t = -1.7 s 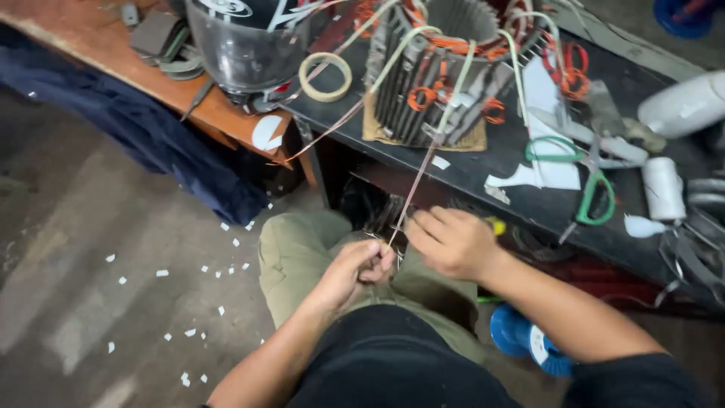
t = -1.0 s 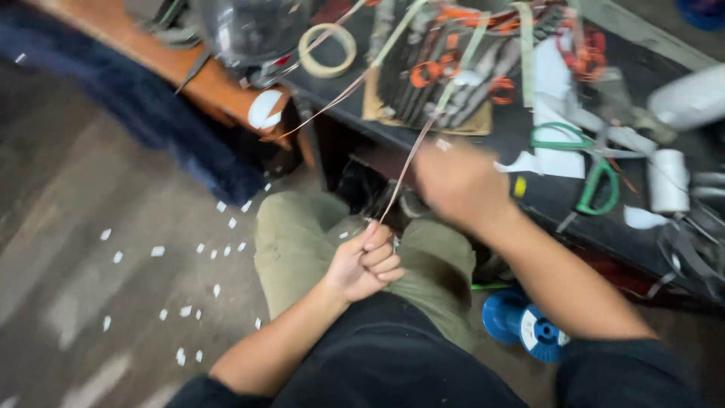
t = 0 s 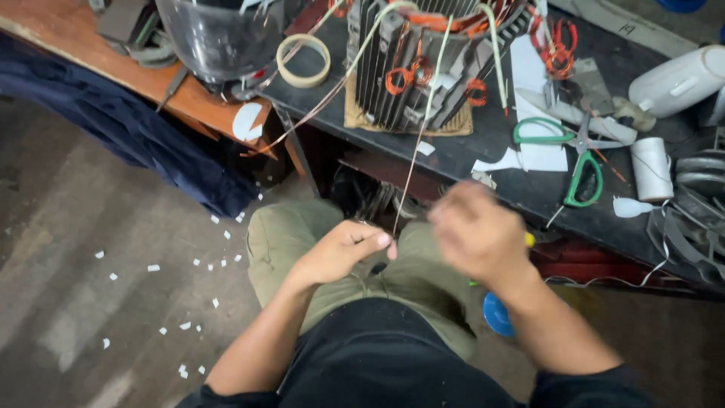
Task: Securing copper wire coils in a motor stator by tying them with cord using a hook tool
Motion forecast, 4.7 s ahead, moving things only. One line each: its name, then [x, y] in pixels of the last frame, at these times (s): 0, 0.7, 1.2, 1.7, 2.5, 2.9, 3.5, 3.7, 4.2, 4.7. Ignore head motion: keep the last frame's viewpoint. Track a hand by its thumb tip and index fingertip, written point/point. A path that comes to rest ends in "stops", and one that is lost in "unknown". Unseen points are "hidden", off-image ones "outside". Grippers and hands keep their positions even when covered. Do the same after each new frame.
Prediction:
yellow and black utility knife: [523, 238] [513, 176] [490, 225] [459, 249] [479, 250] [435, 273] [451, 281] [482, 223] [555, 145] [528, 172]
copper lead wire with white sleeve: [412, 164] [402, 167] [403, 165] [398, 162] [466, 162] [457, 122] [419, 113] [426, 127] [423, 146] [411, 154]
left hand: [391, 237]/[377, 263] [372, 239]/[375, 266] [366, 237]/[372, 260] [365, 252]/[366, 275] [482, 127]/[489, 124] [471, 130]/[478, 126] [407, 152]/[417, 158] [412, 190]/[422, 189] [393, 238]/[402, 241] [390, 239]/[395, 233]
right hand: [434, 223]/[435, 208] [418, 173]/[421, 178] [405, 219]/[392, 209] [385, 240]/[374, 227] [492, 210]/[481, 213] [427, 235]/[418, 243] [431, 273]/[437, 289] [484, 226]/[475, 236] [449, 122]/[450, 126] [426, 175]/[438, 191]

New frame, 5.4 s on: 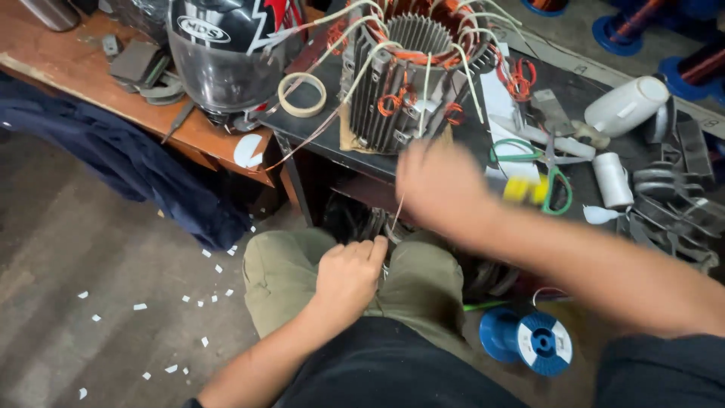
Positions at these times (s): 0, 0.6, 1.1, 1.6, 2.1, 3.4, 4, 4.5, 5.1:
yellow and black utility knife: [515, 190] [484, 177] [459, 166] [481, 221] [501, 210] [427, 215] [487, 222] [490, 199] [518, 166]
copper lead wire with white sleeve: [401, 202] [395, 175] [388, 176] [394, 180] [396, 185] [390, 141] [405, 173] [396, 173] [395, 181]
left hand: [374, 256]/[380, 242] [363, 270]/[376, 250] [353, 269]/[368, 250] [355, 283]/[366, 257] [361, 270]/[371, 257] [290, 168]/[297, 141] [401, 245]/[405, 236] [388, 246]/[384, 248] [386, 248]/[382, 250]
right hand: [411, 171]/[414, 168] [409, 161]/[408, 160] [397, 173]/[402, 186] [401, 215]/[399, 214] [412, 199]/[412, 201] [429, 174]/[426, 178] [412, 234]/[409, 225] [403, 216]/[404, 214] [421, 180]/[420, 182]

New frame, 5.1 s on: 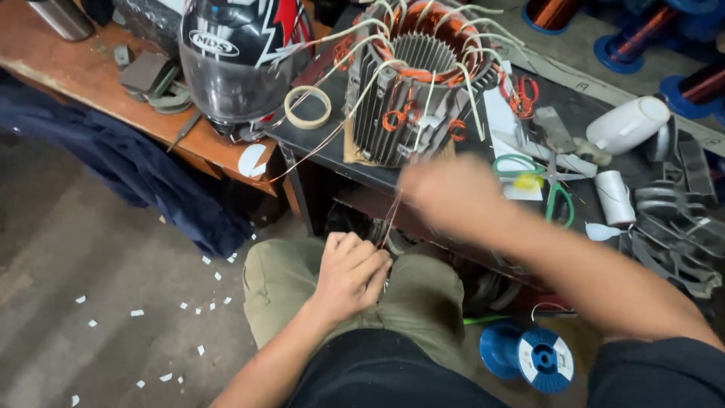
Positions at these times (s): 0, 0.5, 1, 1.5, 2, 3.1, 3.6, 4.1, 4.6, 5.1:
yellow and black utility knife: [521, 182] [492, 181] [501, 230] [486, 245] [514, 216] [420, 223] [494, 216] [500, 222] [521, 189] [503, 198]
left hand: [389, 261]/[385, 263] [389, 263]/[387, 264] [386, 262]/[383, 265] [381, 262]/[380, 265] [387, 276]/[383, 280] [392, 277]/[412, 275] [394, 263]/[388, 265] stops
right hand: [425, 194]/[424, 196] [400, 206]/[406, 201] [408, 240]/[404, 233] [397, 252]/[392, 248] [414, 203]/[410, 207] [416, 183]/[410, 193] [404, 228]/[403, 224] [408, 251]/[407, 246] [421, 204]/[423, 203] [405, 227]/[406, 226]

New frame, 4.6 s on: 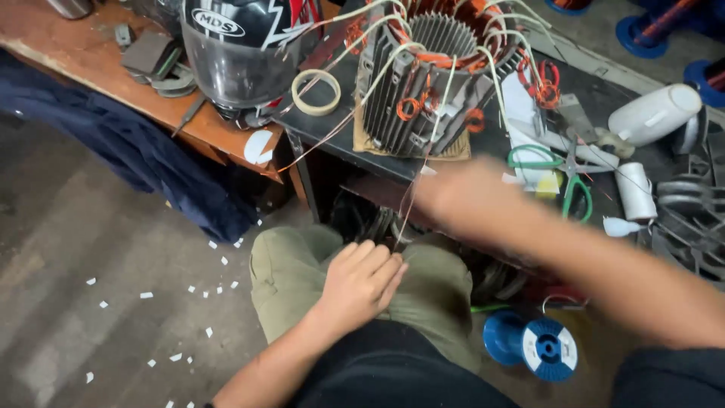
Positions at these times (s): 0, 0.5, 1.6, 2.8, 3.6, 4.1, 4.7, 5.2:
yellow and black utility knife: [542, 187] [521, 196] [516, 218] hidden [549, 163] [481, 198] [485, 232] [491, 223]
copper lead wire with white sleeve: [416, 185] [418, 182] [415, 183] [427, 181] [416, 182] [405, 172] stops
left hand: [403, 264]/[398, 266] [403, 266]/[397, 269] [398, 264]/[393, 266] [413, 268]/[409, 269] [406, 264]/[399, 269] [362, 245]/[358, 263] [358, 242]/[357, 259] [369, 249]/[372, 261]
right hand: [434, 200]/[436, 199] [417, 224]/[418, 224] [418, 237]/[422, 235] [431, 228]/[429, 235] [437, 167]/[442, 164] [404, 212]/[401, 200] [391, 243]/[399, 251] [397, 218]/[398, 221]

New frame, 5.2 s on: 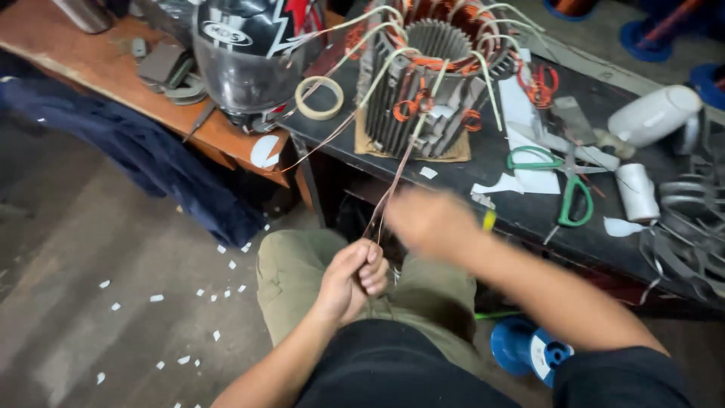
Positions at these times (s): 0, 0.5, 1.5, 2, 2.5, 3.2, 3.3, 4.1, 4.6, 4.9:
yellow and black utility knife: [485, 221] [433, 218] [501, 210] [545, 194] [516, 210] [454, 304] [462, 337] [450, 314] [548, 149] [533, 135]
finned motor stator with copper coils: [424, 82] [424, 82] [424, 82] [424, 82] [424, 82] [424, 82] [424, 82] [424, 82] [424, 82] [439, 79]
copper lead wire with white sleeve: [399, 176] [395, 151] [409, 173] [402, 175] [418, 175] [420, 143] [443, 146] [419, 147] [390, 146] [390, 146]
left hand: [367, 248]/[371, 260] [338, 205]/[317, 161] [408, 260]/[398, 256] [411, 262]/[402, 251] [405, 276]/[399, 265] [366, 126]/[369, 138] [397, 139]/[399, 136] [392, 221]/[402, 230] [323, 276]/[332, 275] [294, 202]/[304, 193]
right hand: [394, 217]/[395, 221] [433, 170]/[433, 176] [417, 239]/[415, 230] [439, 191]/[438, 194] [435, 203]/[436, 204] [437, 299]/[437, 310] [431, 301]/[435, 310] [422, 279]/[425, 288] [499, 146]/[505, 133] [510, 90]/[515, 81]

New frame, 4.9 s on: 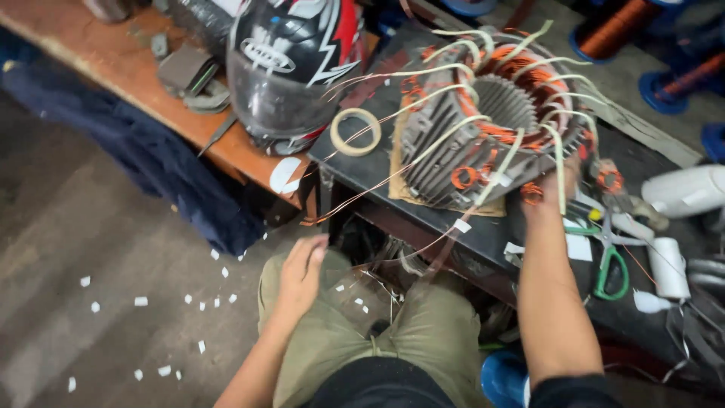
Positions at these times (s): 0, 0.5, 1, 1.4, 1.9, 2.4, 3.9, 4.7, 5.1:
yellow and black utility knife: [580, 211] [580, 211] [580, 211] [580, 211] [576, 208] [571, 209] [600, 362] [520, 245] [502, 238]
copper lead wire with white sleeve: [451, 232] [451, 232] [451, 232] [465, 239] [473, 255] [404, 240] [470, 268] [482, 238] [477, 246]
brown cardboard piece: [445, 205] [451, 203] [456, 228] [463, 231] stops
left hand: [319, 248]/[329, 238] [473, 227]/[438, 167] [434, 178]/[415, 133] [434, 228]/[455, 232] [437, 278]/[451, 280] [374, 331]/[380, 336] [467, 235]/[466, 241] [458, 239]/[458, 241] [456, 245]/[456, 244]
right hand: [555, 152]/[559, 142] [548, 135]/[538, 128] [515, 204]/[515, 201] [542, 233]/[555, 207] [539, 216]/[549, 197] [540, 213]/[550, 195] [536, 323]/[540, 309] [468, 234]/[469, 225] [463, 228]/[462, 224]

